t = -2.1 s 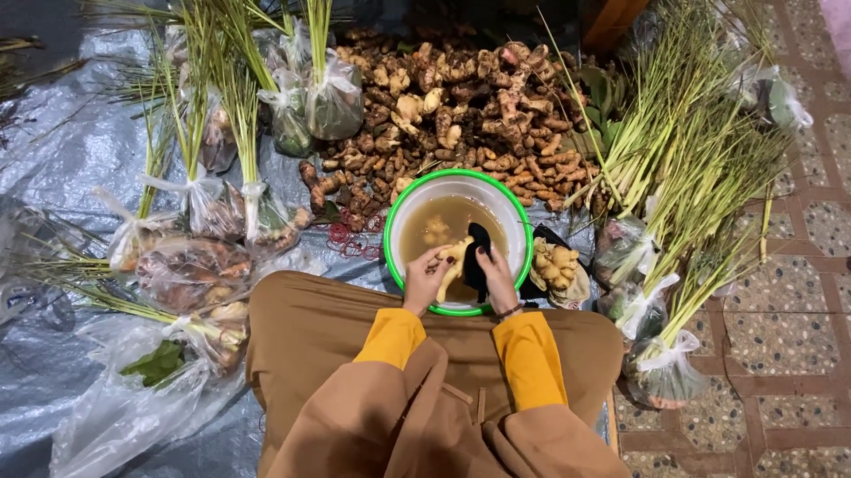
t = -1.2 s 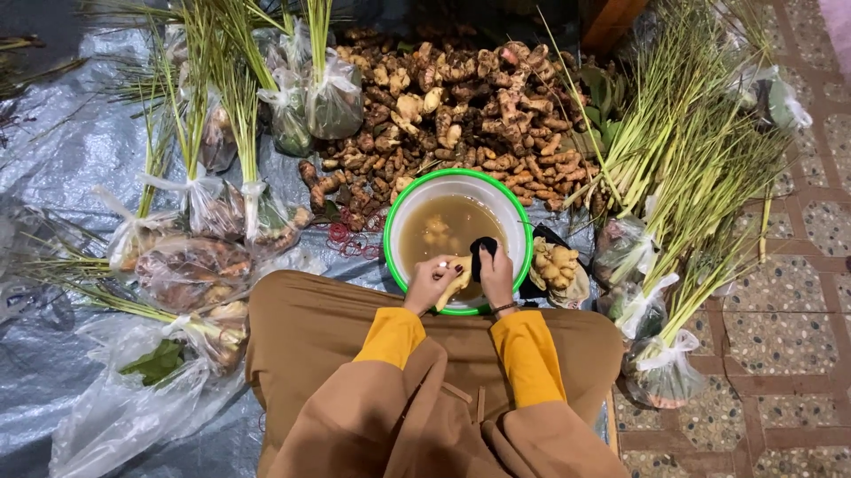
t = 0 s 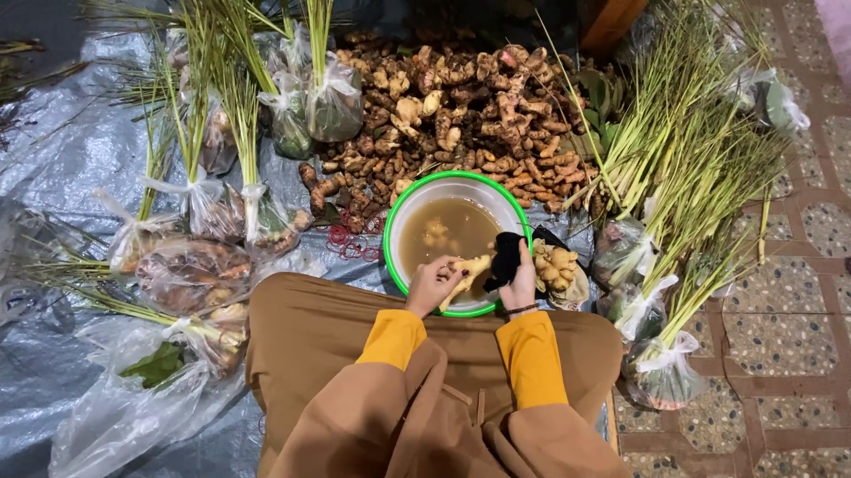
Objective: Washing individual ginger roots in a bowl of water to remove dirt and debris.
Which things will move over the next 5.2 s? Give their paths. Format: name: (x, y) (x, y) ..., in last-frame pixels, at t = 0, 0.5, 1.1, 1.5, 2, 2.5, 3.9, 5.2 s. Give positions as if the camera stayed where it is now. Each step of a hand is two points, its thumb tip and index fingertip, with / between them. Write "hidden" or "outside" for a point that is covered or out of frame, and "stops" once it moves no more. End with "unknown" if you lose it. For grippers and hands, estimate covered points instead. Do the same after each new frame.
large pale branched ginger root: (467, 274) (453, 255) (431, 254) (433, 255) (440, 262) (428, 251) (422, 246) (419, 243)
black scrubbing cloth: (504, 259) (491, 260) (456, 269) (456, 275) (464, 276) (453, 274) (443, 273) (444, 272)
left hand: (459, 274)/(462, 263) (428, 251)/(434, 230) (439, 252)/(435, 262) (437, 255)/(437, 267) (438, 257)/(438, 269) (428, 250)/(428, 267) (429, 245)/(427, 262) (425, 247)/(426, 260)
right hand: (523, 234)/(505, 235) (493, 245)/(493, 243) (446, 272)/(450, 244) (448, 266)/(452, 260) (470, 248)/(464, 267) (442, 287)/(449, 247) (439, 279)/(444, 254) (434, 274)/(434, 262)

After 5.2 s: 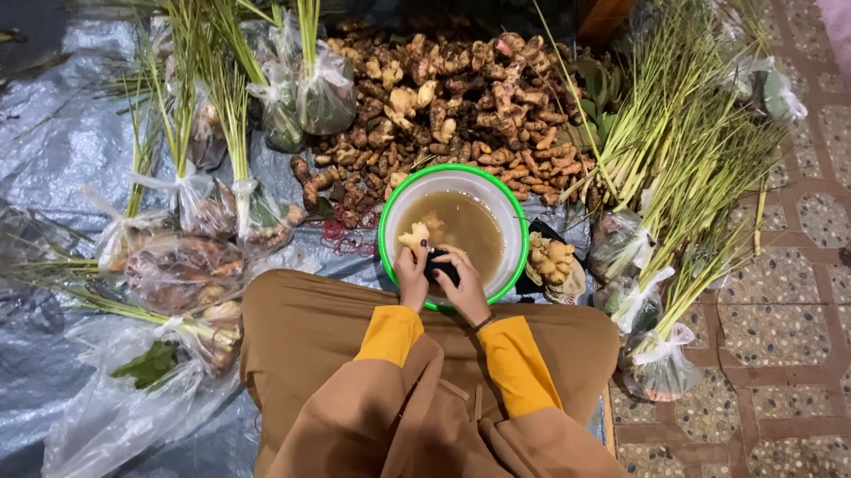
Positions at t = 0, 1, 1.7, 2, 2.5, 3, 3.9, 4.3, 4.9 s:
large pale branched ginger root: (416, 240) (424, 249) (425, 253) (424, 249) (440, 245) (456, 258) (462, 264) (459, 266) (459, 272)
black scrubbing cloth: (441, 270) (453, 264) (465, 267) (456, 266) (476, 260) (473, 261) (481, 258) (464, 259) (465, 263)
left hand: (423, 244)/(423, 257) (431, 250)/(426, 255) (421, 247)/(420, 251) (427, 250)/(420, 247) (446, 254)/(435, 266) (459, 269)/(454, 267) (459, 276)/(462, 267) (459, 279)/(456, 273) (459, 284)/(459, 272)
right hand: (432, 271)/(431, 259) (444, 262)/(446, 259) (476, 242)/(459, 249) (450, 259)/(448, 263) (476, 249)/(472, 247) (485, 253)/(474, 246) (484, 246)/(476, 230) (460, 256)/(453, 246) (454, 260)/(445, 250)

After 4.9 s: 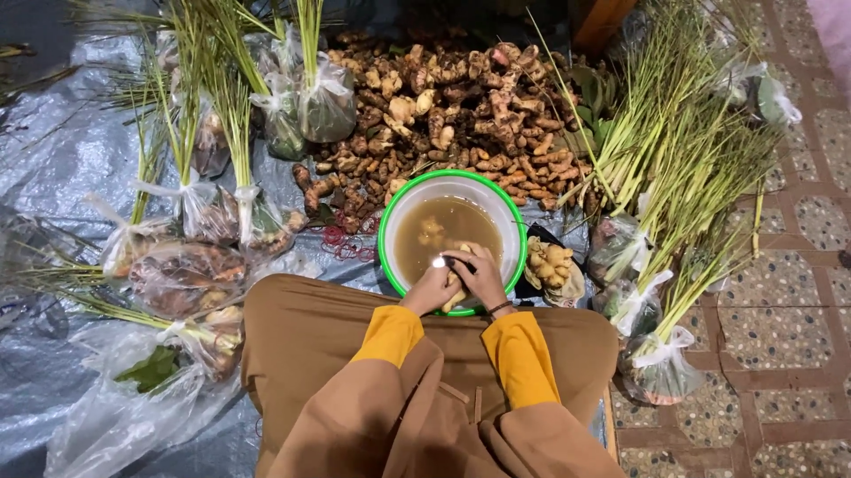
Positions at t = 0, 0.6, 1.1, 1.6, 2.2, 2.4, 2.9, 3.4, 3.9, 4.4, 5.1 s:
black scrubbing cloth: (463, 266) (480, 256) (477, 253) (489, 264) (487, 261) (484, 262) (487, 259) (489, 262) (474, 259) (477, 267) (490, 261)
left hand: (457, 286)/(457, 275) (462, 286)/(461, 276) (461, 280)/(460, 273) (461, 277)/(461, 270) (471, 284)/(471, 292) (474, 304)/(470, 274) (469, 291)/(471, 279) (459, 279)/(467, 282) (446, 268)/(456, 272) (453, 276)/(456, 287) (450, 265)/(450, 278)
right hand: (452, 262)/(443, 252) (481, 242)/(479, 238) (467, 242)/(476, 254) (500, 233)/(484, 249) (501, 231)/(475, 246) (509, 236)/(485, 262) (510, 234)/(481, 263) (505, 233)/(498, 236) (469, 252)/(473, 238) (485, 245)/(481, 257) (509, 247)/(498, 244)

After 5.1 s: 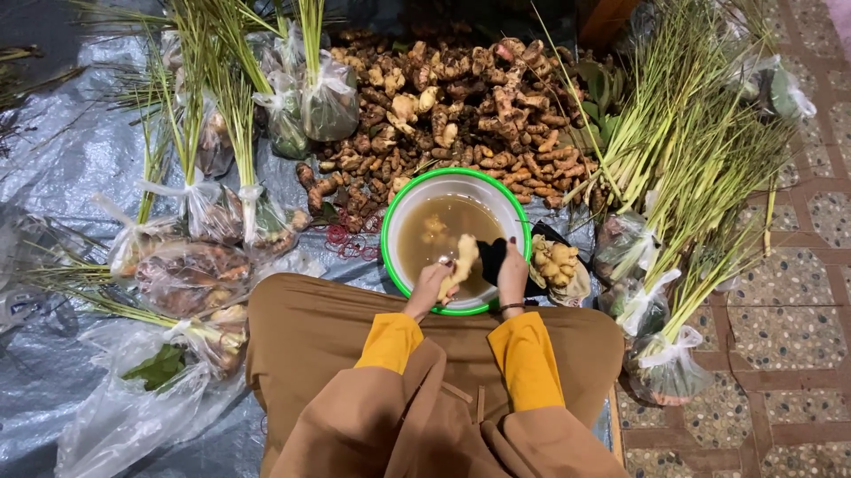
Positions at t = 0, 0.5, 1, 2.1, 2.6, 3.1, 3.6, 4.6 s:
large pale branched ginger root: (460, 266) (442, 247) (454, 240) (455, 246) (464, 247) (468, 256) (473, 258) (483, 260)
black scrubbing cloth: (493, 259) (470, 253) (460, 264) (465, 271) (467, 269) (464, 287) (463, 283) (467, 276)
left hand: (453, 263)/(453, 277) (433, 255)/(443, 251) (440, 260)/(451, 253) (432, 258)/(452, 273) (454, 266)/(449, 281) (445, 261)/(444, 276) (446, 257)/(445, 279) (453, 258)/(454, 281)
right hand: (512, 245)/(502, 242) (481, 245)/(488, 232) (455, 265)/(462, 255) (470, 267)/(466, 252) (463, 268)/(466, 255) (469, 269)/(470, 252) (476, 261)/(472, 249) (496, 236)/(488, 233)

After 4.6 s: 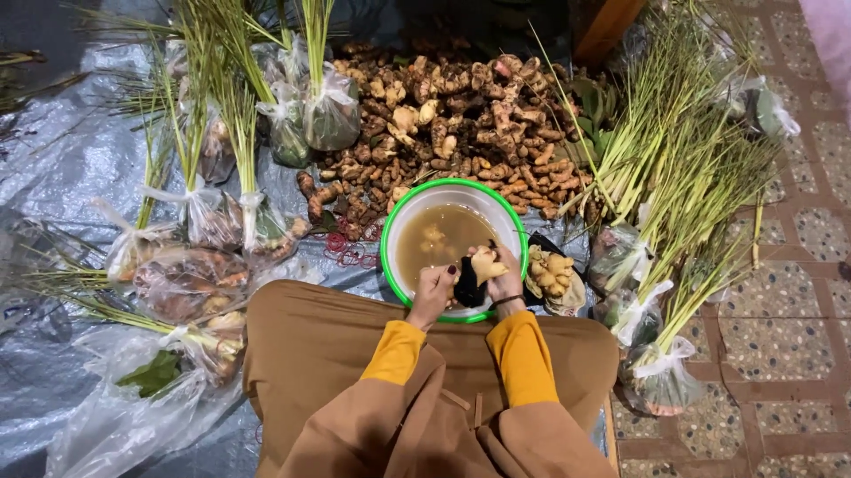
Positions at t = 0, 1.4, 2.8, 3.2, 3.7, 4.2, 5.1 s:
large pale branched ginger root: (484, 267) (483, 254) (475, 243) (464, 241) (448, 259) (438, 242) (458, 277)
black scrubbing cloth: (468, 283) (477, 266) (495, 257) (523, 242) (502, 252) (432, 274) (475, 263)
left hand: (455, 265)/(455, 288) (450, 256)/(445, 283) (452, 247)/(457, 268) (443, 246)/(453, 267) (428, 260)/(439, 274) (421, 266)/(434, 263) (443, 268)/(457, 285)
right hand: (497, 244)/(488, 241) (516, 223)/(517, 229) (505, 240)/(509, 232) (554, 218)/(547, 210) (511, 220)/(509, 212) (456, 272)/(461, 256) (471, 254)/(473, 244)

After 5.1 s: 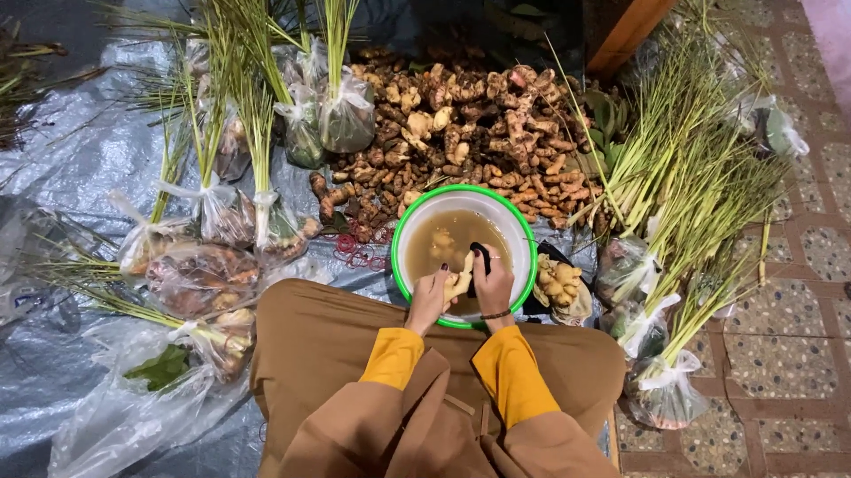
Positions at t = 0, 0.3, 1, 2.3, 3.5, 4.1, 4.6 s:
large pale branched ginger root: (461, 278) (470, 284) (463, 263) (514, 277) (556, 281) stops
black scrubbing cloth: (479, 263) (486, 273) (470, 284) (547, 265) (595, 289) (588, 290) (586, 290)
left hand: (446, 267)/(459, 285) (454, 275)/(461, 293) (434, 261)/(451, 274) (473, 288)/(481, 289) (439, 263)/(438, 235) (457, 276)/(455, 256) (456, 259)/(452, 243)
right hand: (475, 254)/(477, 244) (497, 250)/(489, 263) (463, 264)/(477, 248) (541, 265)/(542, 261) (607, 276)/(612, 274) (602, 271)/(605, 267) (601, 270)/(604, 266)

